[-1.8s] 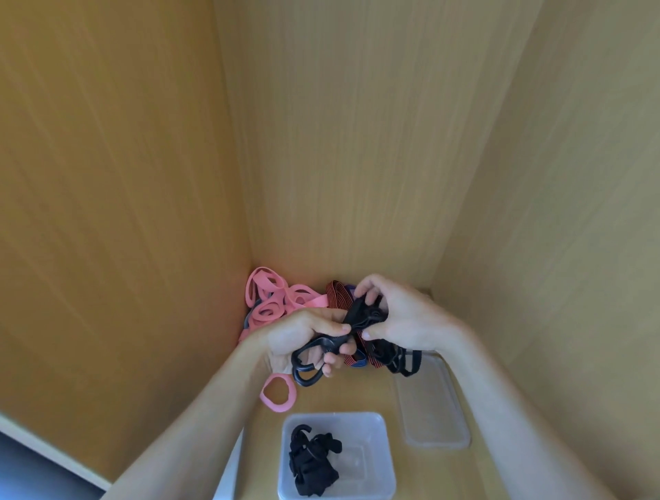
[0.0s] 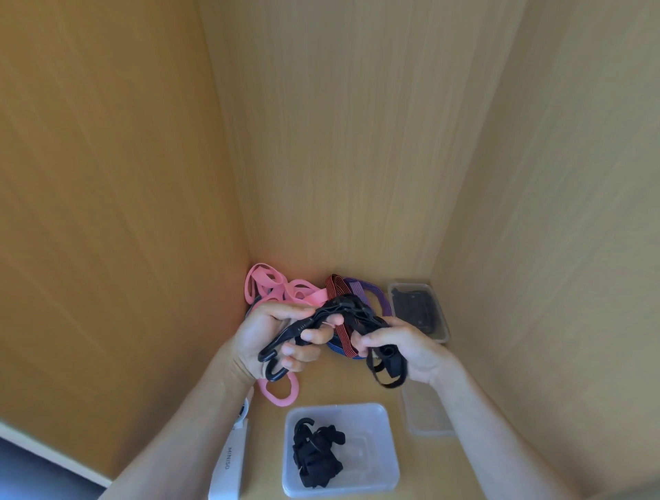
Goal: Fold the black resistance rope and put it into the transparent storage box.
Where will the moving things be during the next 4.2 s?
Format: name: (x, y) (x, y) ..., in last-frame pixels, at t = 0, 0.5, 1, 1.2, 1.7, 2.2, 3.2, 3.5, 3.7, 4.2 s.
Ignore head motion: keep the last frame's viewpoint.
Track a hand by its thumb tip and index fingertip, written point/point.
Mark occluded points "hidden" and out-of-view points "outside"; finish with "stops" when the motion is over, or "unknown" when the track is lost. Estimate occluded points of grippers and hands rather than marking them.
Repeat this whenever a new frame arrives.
black resistance rope with hooks: (335, 309) (343, 339) (316, 310) (315, 309) (330, 319) (333, 335) (341, 357) (328, 344) (322, 349) (345, 379)
right hand: (362, 343)/(358, 348) (399, 304)/(407, 306) (331, 336)/(345, 348) (317, 351)/(329, 367) (322, 357)/(332, 378) (344, 356)/(343, 358) (352, 353)/(343, 366) (344, 359)/(337, 347) (325, 389)/(332, 343) (359, 412)/(356, 382)

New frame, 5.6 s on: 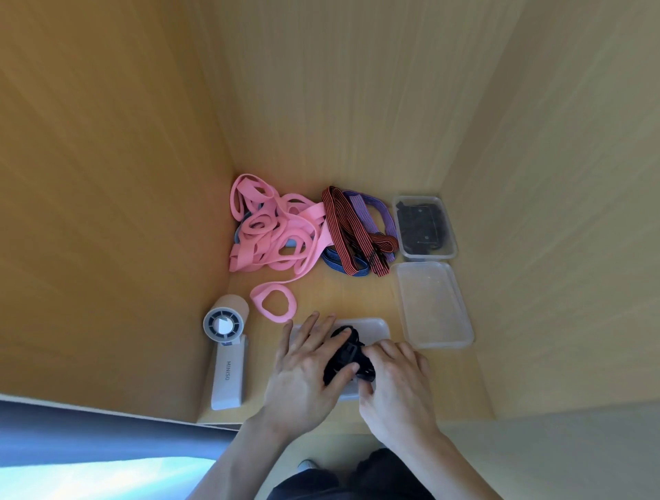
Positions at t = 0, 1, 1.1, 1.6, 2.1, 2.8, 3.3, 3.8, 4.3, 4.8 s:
black resistance rope with hooks: (351, 356) (377, 366) (377, 365) (371, 364) (365, 363) (356, 364) stops
transparent box lid: (434, 304) (434, 304) (455, 301) (443, 306) (407, 305) (323, 315) (334, 331) (334, 359) stops
left hand: (354, 361)/(348, 326) (373, 372)/(366, 329) (372, 371)/(365, 330) (367, 370)/(360, 331) (363, 367)/(356, 322) (292, 296)/(282, 260) (294, 321)/(288, 328) (297, 340)/(290, 314) (288, 345)/(292, 324) (287, 352)/(301, 317)
right hand: (356, 379)/(356, 359) (416, 356)/(422, 352) (416, 354)/(422, 352) (432, 348)/(431, 351) (424, 340)/(421, 343) (397, 333)/(395, 339) (397, 295)/(405, 285) (388, 321)/(389, 316) (390, 329)/(390, 323) (390, 348)/(372, 316)

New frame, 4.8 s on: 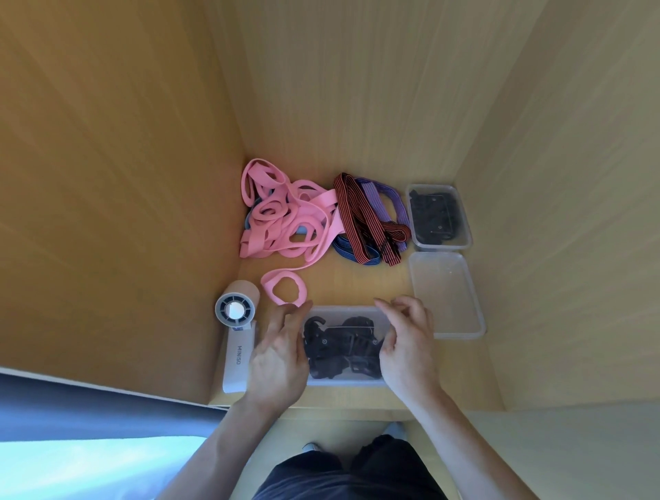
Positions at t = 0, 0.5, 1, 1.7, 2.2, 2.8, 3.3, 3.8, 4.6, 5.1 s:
black resistance rope with hooks: (362, 347) (362, 347) (358, 328) (360, 329) (355, 328) (369, 301) (381, 299) (390, 270) (399, 282) (409, 270)
transparent storage box: (345, 348) (343, 347) (349, 329) (344, 322) (343, 315) (353, 290) (362, 285) (365, 259) (376, 268) (388, 258)
transparent box lid: (345, 342) (343, 341) (348, 324) (345, 319) (344, 314) (354, 278) (363, 275) (368, 251) (380, 262) (393, 252)
bundled black resistance rope: (325, 349) (325, 349) (331, 330) (328, 326) (327, 318) (335, 277) (342, 275) (349, 246) (354, 250) (367, 240)
left hand: (294, 334)/(309, 300) (301, 321)/(310, 296) (309, 304)/(319, 284) (304, 301)/(321, 281) (299, 287)/(305, 273) (342, 300)/(327, 259) (344, 298)/(336, 260) (326, 244)/(338, 220) (346, 260)/(326, 224) (347, 265)/(321, 225)
right hand: (396, 333)/(379, 302) (367, 322)/(369, 292) (373, 306)/(375, 281) (343, 340)/(344, 290) (336, 347)/(346, 285) (346, 302)/(359, 258) (356, 300)/(367, 258) (371, 277)/(385, 229) (406, 308)/(433, 250) (406, 321)/(434, 256)

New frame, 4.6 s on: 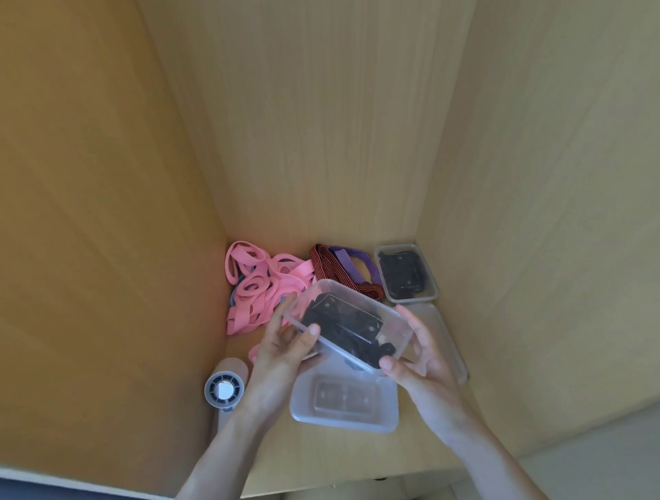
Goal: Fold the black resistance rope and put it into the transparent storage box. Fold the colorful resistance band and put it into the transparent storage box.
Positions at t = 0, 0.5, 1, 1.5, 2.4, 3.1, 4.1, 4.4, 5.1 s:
black resistance rope with hooks: (364, 338) (372, 328) (416, 268) (416, 266) (412, 266) (412, 266) hidden hidden hidden
transparent storage box: (349, 328) (357, 316) (414, 263) (416, 256) (417, 267) stops
transparent box lid: (349, 323) (358, 312) (414, 258) (417, 253) (417, 262) stops
red and black striped resistance band: (329, 267) (329, 267) (329, 267) (329, 267) (329, 267) (329, 267) (329, 248) (352, 223) (387, 129)
bundled black resistance rope: (326, 314) (337, 305) (406, 252) (408, 248) (401, 249) (401, 249) hidden hidden hidden
left hand: (319, 325)/(301, 294) (321, 329)/(297, 295) (308, 363)/(314, 338) (306, 381)/(315, 350) (296, 411)/(313, 380) (304, 411)/(317, 376) (275, 373)/(293, 353) (313, 332)/(331, 317) (343, 302)/(336, 268)
right hand: (374, 361)/(393, 306) (376, 373)/(394, 311) (396, 288)/(437, 267) (399, 285)/(441, 265) (391, 390)/(381, 349) (375, 371)/(377, 352) (332, 247)/(328, 241) (371, 225)/(366, 216) (390, 149)/(367, 135)

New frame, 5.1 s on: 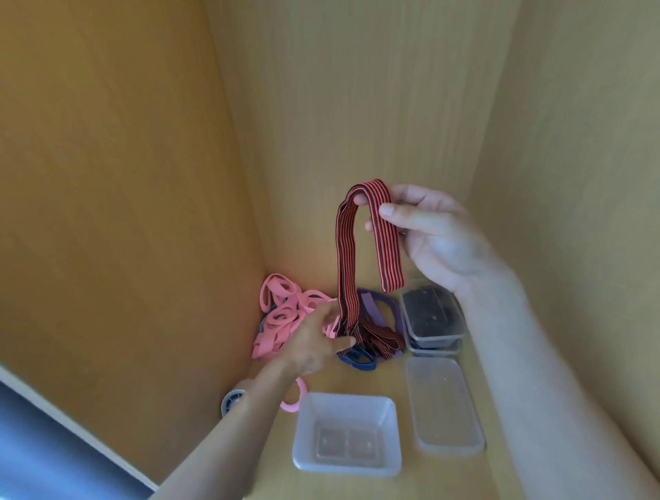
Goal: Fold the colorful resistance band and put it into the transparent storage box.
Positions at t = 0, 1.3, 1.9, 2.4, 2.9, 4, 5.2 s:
red and black striped resistance band: (353, 206) (353, 237) (391, 277) (362, 230) (374, 216) (345, 221) (343, 226)
left hand: (352, 340)/(351, 307) (311, 320)/(315, 308) (340, 229)/(348, 221) (353, 238)/(369, 212) (366, 217)/(364, 185) (333, 193)/(351, 180) (347, 226)/(351, 191)
right hand: (383, 213)/(368, 200) (402, 281)/(400, 275) (412, 293)/(395, 267) (374, 213)/(372, 200) (366, 199)/(368, 186) (351, 201)/(340, 216) (350, 209)/(342, 205)

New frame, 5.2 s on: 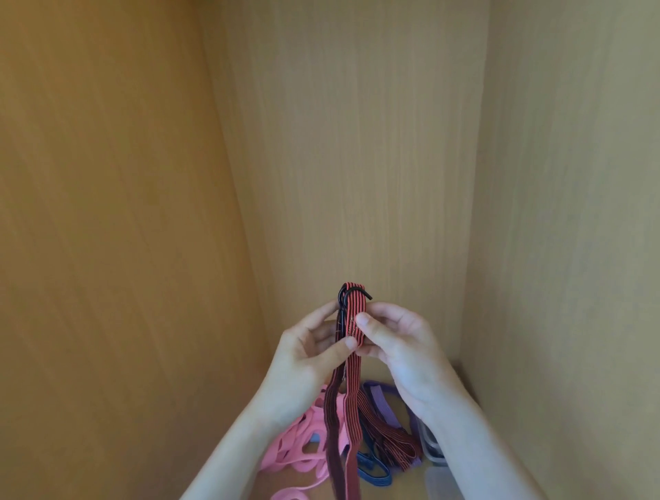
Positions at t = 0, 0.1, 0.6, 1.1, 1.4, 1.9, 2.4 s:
red and black striped resistance band: (351, 330) (350, 326) (345, 310) (353, 321) (350, 330) (347, 350) (334, 361)
left hand: (354, 336)/(356, 299) (352, 335)/(352, 295) (343, 320)/(357, 290) (344, 333)/(356, 318) (339, 337)/(352, 325) (339, 348)/(363, 341) (338, 374)/(356, 344)
right hand: (356, 316)/(348, 313) (353, 316)/(352, 309) (348, 314)/(362, 313) (354, 326)/(355, 297) (348, 332)/(346, 307) (370, 362)/(351, 348) (351, 385)/(326, 360)

